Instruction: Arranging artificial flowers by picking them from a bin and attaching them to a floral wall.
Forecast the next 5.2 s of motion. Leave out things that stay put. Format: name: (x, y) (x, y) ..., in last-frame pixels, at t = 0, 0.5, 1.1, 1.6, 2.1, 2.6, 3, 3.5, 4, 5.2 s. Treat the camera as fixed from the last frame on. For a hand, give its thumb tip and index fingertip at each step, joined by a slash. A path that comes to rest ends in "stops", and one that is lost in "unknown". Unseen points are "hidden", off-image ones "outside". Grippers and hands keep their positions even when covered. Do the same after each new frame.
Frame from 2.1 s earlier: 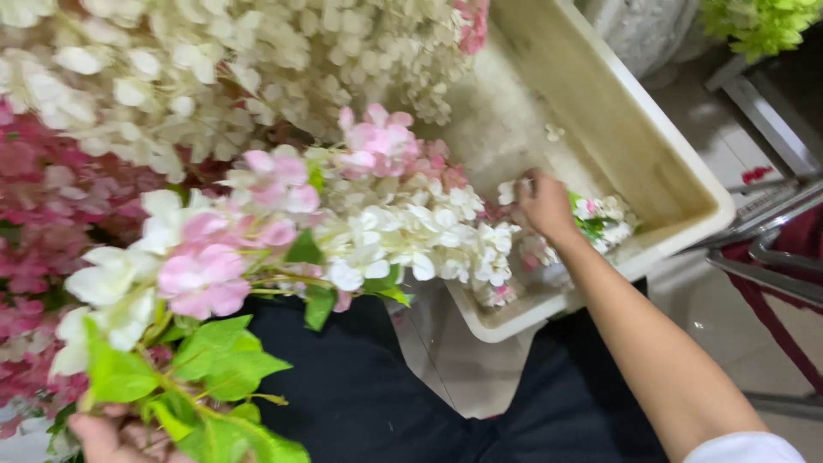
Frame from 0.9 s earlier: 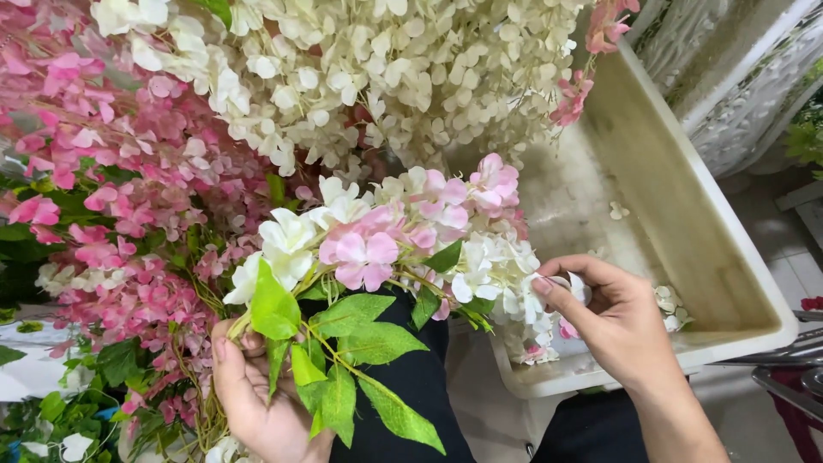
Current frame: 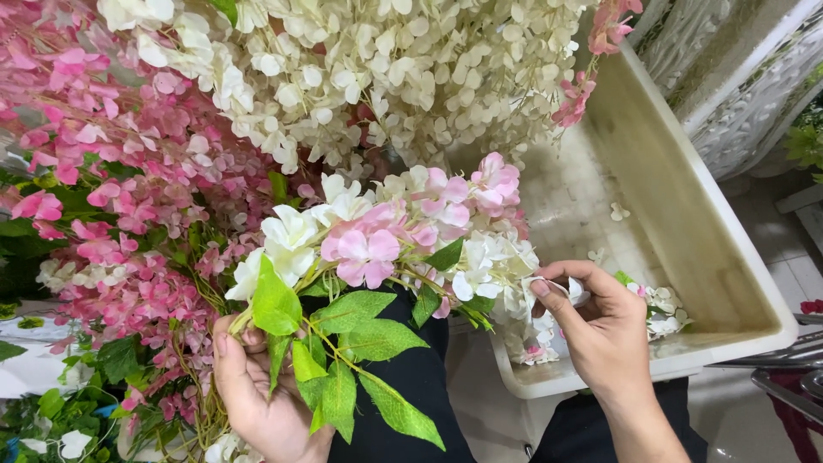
small white artificial blossom: (562, 288) (552, 288) (552, 284) (555, 281) (549, 264) (579, 265) (597, 268) (596, 262) (581, 272) (543, 279)
right hand: (536, 287)/(539, 277) (526, 285)/(527, 279) (533, 284)/(534, 274) (524, 282)/(526, 269) (513, 276)/(511, 262) (555, 262)/(541, 252) (579, 259)/(554, 273) (615, 269)/(558, 265) (572, 287)/(588, 279) (537, 294)/(523, 294)

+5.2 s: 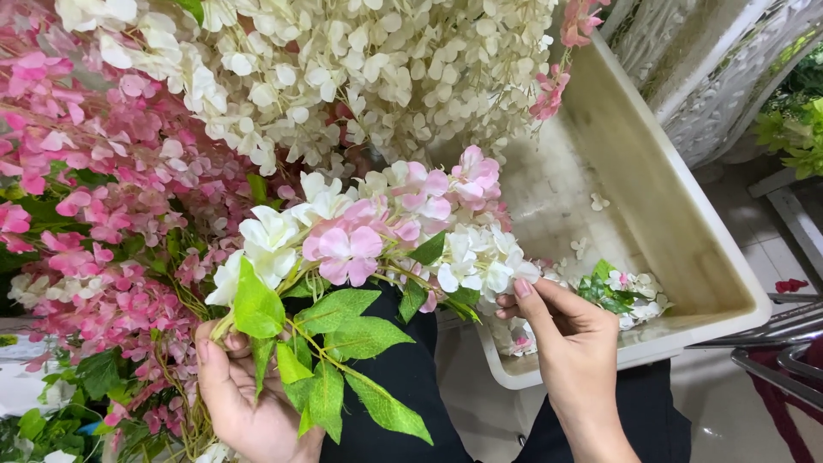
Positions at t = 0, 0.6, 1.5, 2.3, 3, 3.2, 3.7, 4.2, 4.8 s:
pink and white artificial flower spray with green leaves: (369, 255) (369, 255) (369, 253) (370, 301) (367, 302) (363, 299) (364, 299) (376, 292) (373, 268)
left hand: (206, 353)/(213, 325) (208, 354)/(214, 327) (210, 353)/(217, 327) (208, 387)/(238, 384) (205, 386)/(234, 382) (203, 382)/(227, 375) (196, 389)/(226, 377) (210, 368)/(242, 365) (244, 349)/(268, 339)
right hand: (519, 287)/(506, 288) (505, 291)/(511, 264) (511, 281)/(494, 251) (500, 315)/(490, 278) (500, 290)/(492, 273) (487, 289)/(488, 275) (474, 293)/(486, 281) (484, 275)/(481, 261) (495, 254)/(497, 236)

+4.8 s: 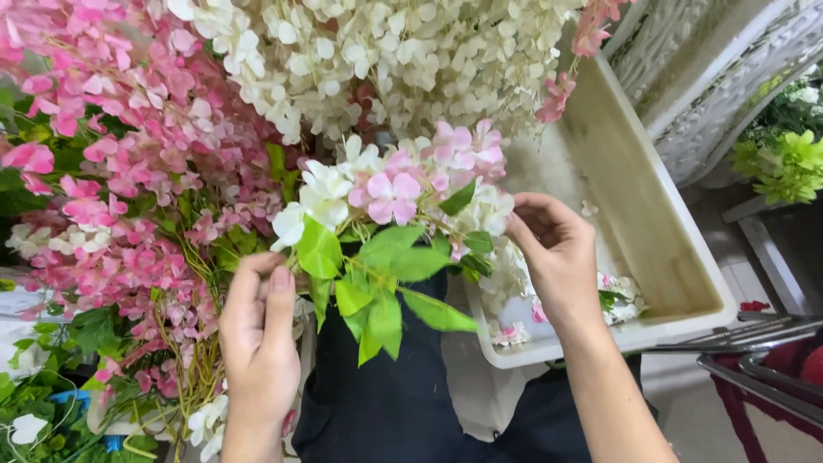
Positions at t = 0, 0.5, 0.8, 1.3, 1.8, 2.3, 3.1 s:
pink and white artificial flower spray with green leaves: (399, 219) (395, 210) (402, 196) (460, 171) (485, 185) (443, 203) (451, 213)
small white artificial blossom: hidden hidden (476, 208) (518, 203) (548, 202) hidden hidden
left hand: (283, 273)/(300, 271) (271, 257)/(289, 275) (318, 237)/(320, 237) (400, 111)/(387, 113) (424, 150)/(416, 160) (343, 220)/(354, 249) (356, 222)/(362, 221)
right hand: (504, 220)/(507, 205) (492, 215)/(489, 204) (483, 202)/(475, 197) (519, 201)/(519, 191) (552, 206)/(557, 188) (524, 215)/(520, 203) (541, 213)/(536, 200)

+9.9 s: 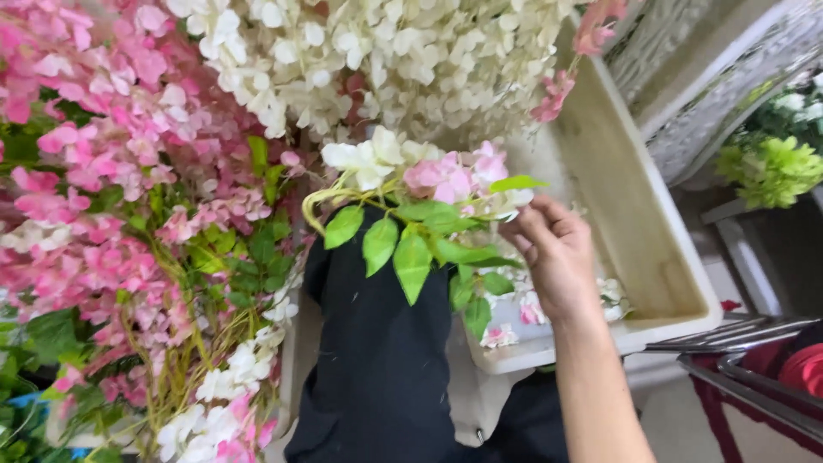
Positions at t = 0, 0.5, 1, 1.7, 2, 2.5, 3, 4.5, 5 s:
pink and white artificial flower spray with green leaves: (431, 206) (430, 211) (428, 214) (408, 187) (398, 186) (488, 234) (447, 215) (582, 116) (503, 152)
small white artificial blossom: (516, 199) (520, 206) (525, 209) (529, 210) (531, 210) (528, 208) (523, 215) hidden hidden
right hand: (522, 211)/(514, 204) (529, 220)/(524, 213) (532, 218)/(522, 207) (535, 218)/(520, 209) (533, 219)/(522, 220) (539, 220)/(526, 222) (537, 224)/(522, 223) (514, 235)/(510, 240) (439, 243)/(435, 245)

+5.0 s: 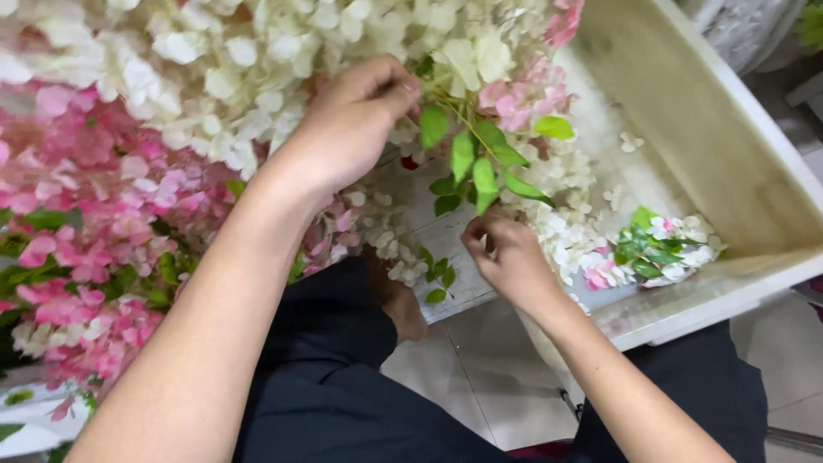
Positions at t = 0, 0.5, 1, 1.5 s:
pink and white artificial flower spray with green leaves: (521, 129) (456, 170) stops
small green leaf sprig: (437, 275) (431, 271) (437, 259) (413, 265)
left hand: (411, 90)/(415, 114) (326, 155)/(355, 171) (345, 163)/(357, 182) (346, 171)/(353, 190)
right hand: (468, 242)/(464, 245) (437, 293)/(428, 281) (445, 269)/(447, 261) (429, 260)/(438, 258)

